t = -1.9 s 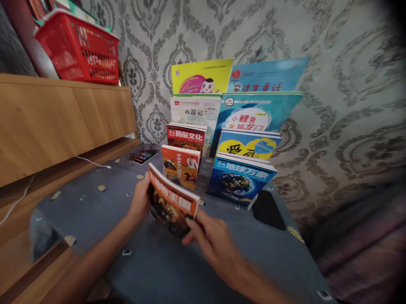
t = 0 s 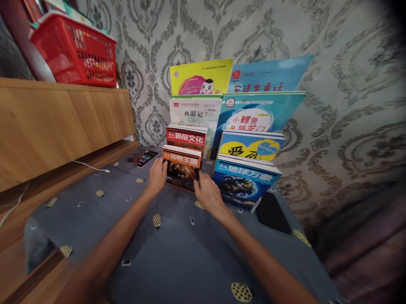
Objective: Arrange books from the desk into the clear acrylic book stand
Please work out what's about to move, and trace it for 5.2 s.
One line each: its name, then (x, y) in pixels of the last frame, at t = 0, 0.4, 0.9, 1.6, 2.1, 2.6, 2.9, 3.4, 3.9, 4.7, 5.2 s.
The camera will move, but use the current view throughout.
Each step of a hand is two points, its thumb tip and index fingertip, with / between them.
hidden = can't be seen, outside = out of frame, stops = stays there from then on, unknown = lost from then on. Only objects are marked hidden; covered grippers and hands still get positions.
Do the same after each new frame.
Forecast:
red and black book with landmarks cover: (145, 157) (145, 157) (145, 157) (145, 157) (145, 157) (146, 156) (148, 155) (148, 161) (143, 182) (221, 250) (239, 248)
left hand: (165, 161)/(169, 160) (166, 161)/(170, 161) (166, 161)/(169, 160) (166, 165)/(168, 160) (143, 172)/(139, 166) (145, 166)/(143, 163) (145, 168)/(144, 164) (135, 162)/(134, 160) (143, 170)/(141, 167) (178, 214)/(182, 204) (186, 219)/(191, 209)
right hand: (196, 180)/(196, 173) (199, 180)/(197, 173) (198, 180)/(198, 171) (196, 182)/(198, 171) (192, 230)/(182, 215) (193, 228)/(184, 216) (194, 227)/(185, 217) (194, 226)/(183, 223) (192, 226)/(183, 224) (185, 240)/(177, 238) (197, 250)/(201, 224)

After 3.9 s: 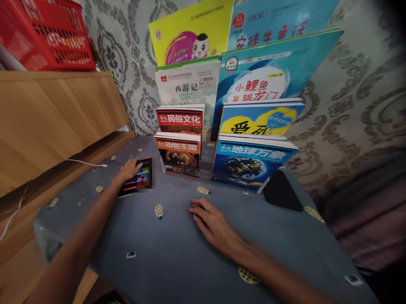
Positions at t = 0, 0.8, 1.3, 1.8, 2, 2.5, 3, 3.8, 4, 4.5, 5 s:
red and black book with landmarks cover: (136, 177) (223, 260) (247, 251) (239, 237) (227, 230) (212, 219) (210, 223) (201, 243) (205, 254) (208, 281) outside
left hand: (141, 161)/(139, 159) (180, 204)/(184, 192) (188, 208)/(193, 197) (193, 213)/(201, 202) (204, 221)/(207, 204) (190, 201)/(190, 195) (190, 200)/(191, 197) (209, 242)/(222, 236) (209, 269)/(225, 261) outside outside/(161, 277)
right hand: (196, 215)/(186, 213) (188, 231)/(180, 229) (203, 237)/(205, 211) (209, 238)/(211, 211) (209, 235)/(211, 211) (212, 234)/(211, 211) (224, 222)/(216, 213) (226, 220)/(213, 204) (222, 221)/(215, 207) (220, 222)/(215, 209) (185, 271)/(170, 252)

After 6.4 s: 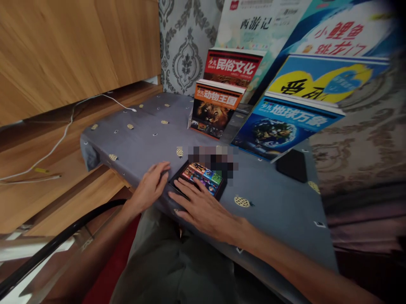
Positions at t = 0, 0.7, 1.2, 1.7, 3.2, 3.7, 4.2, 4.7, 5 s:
red and black book with landmarks cover: (202, 179) (204, 176) (221, 168) (216, 177) (208, 176) (209, 177) stops
left hand: (167, 173)/(172, 164) (200, 155)/(190, 160) (236, 151)/(232, 149) (197, 177)/(202, 174) (204, 156)/(208, 150) (206, 156)/(210, 151) (214, 189)/(234, 198) (190, 174)/(201, 168) (183, 177)/(192, 169)
right hand: (176, 212)/(168, 195) (191, 204)/(186, 185) (195, 211)/(181, 196) (217, 182)/(206, 173) (206, 168)/(204, 156) (240, 167)/(231, 160) (237, 169)/(230, 160) (217, 178)/(207, 172) (188, 212)/(178, 194)

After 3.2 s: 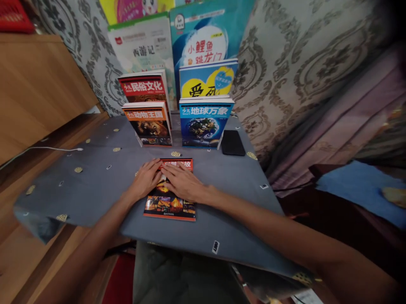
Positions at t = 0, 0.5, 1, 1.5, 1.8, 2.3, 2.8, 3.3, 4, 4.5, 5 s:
red and black book with landmarks cover: (171, 188) (172, 188) (173, 186) (170, 190) (170, 190) (170, 190) (162, 186) (160, 180) (160, 180) (164, 180) (164, 181)
left hand: (161, 171)/(163, 163) (162, 171)/(165, 163) (177, 201)/(196, 200) (149, 198)/(159, 186) (145, 204)/(153, 190) (152, 198)/(156, 188) (170, 185)/(168, 179) (186, 185)/(179, 180) (185, 178)/(180, 178) (186, 179)/(182, 173) (158, 196)/(162, 185)
right hand: (164, 184)/(160, 171) (193, 168)/(185, 163) (192, 170)/(184, 164) (174, 190)/(166, 186) (158, 240)/(144, 225) (187, 239)/(175, 217) (169, 206)/(158, 204) (196, 166)/(189, 165) (206, 155)/(198, 154) (202, 158)/(193, 158) (196, 173)/(190, 173)

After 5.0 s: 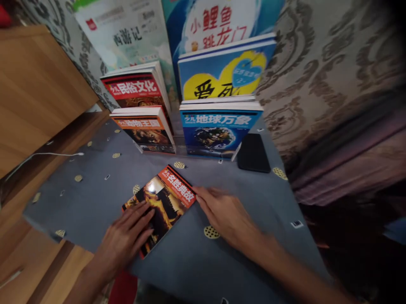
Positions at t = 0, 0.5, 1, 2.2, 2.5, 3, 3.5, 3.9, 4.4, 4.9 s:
red and black book with landmarks cover: (160, 208) (147, 197) (146, 199) (147, 203) (148, 203) (147, 199) (152, 199) (152, 199) (149, 200) (148, 200)
left hand: (151, 228)/(157, 211) (154, 242)/(150, 215) (150, 236)/(152, 219) (144, 231)/(151, 224) (143, 234)/(150, 228) (142, 220)/(148, 215) (142, 184)/(144, 177) (142, 172)/(143, 169) (140, 169)/(142, 173) (135, 171)/(141, 173)
right hand: (200, 198)/(192, 196) (170, 187)/(169, 176) (170, 192)/(166, 184) (166, 202)/(158, 197) (162, 211)/(159, 206) (148, 257)/(144, 246) (171, 187)/(171, 172) (167, 194)/(171, 172) (166, 195)/(171, 172) (165, 196)/(171, 174)

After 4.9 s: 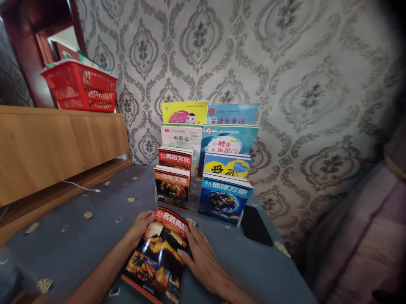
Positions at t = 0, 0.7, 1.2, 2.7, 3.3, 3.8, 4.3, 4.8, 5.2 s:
red and black book with landmarks cover: (160, 253) (165, 254) (172, 239) (168, 231) (160, 196) (161, 195) (166, 187) (172, 183) (174, 182)
left hand: (160, 214)/(158, 219) (160, 213)/(161, 214) (161, 213)/(164, 210) (158, 228)/(159, 227) (155, 200)/(157, 197) (159, 195)/(157, 194) (161, 188)/(160, 183) (162, 186)/(163, 180) (161, 185)/(161, 177)
right hand: (179, 251)/(184, 227) (183, 243)/(187, 225) (189, 236)/(186, 244) (192, 248)/(181, 243) (179, 211)/(174, 212) (184, 200)/(179, 196) (188, 194)/(183, 193) (189, 191)/(187, 194) (189, 191)/(188, 193)

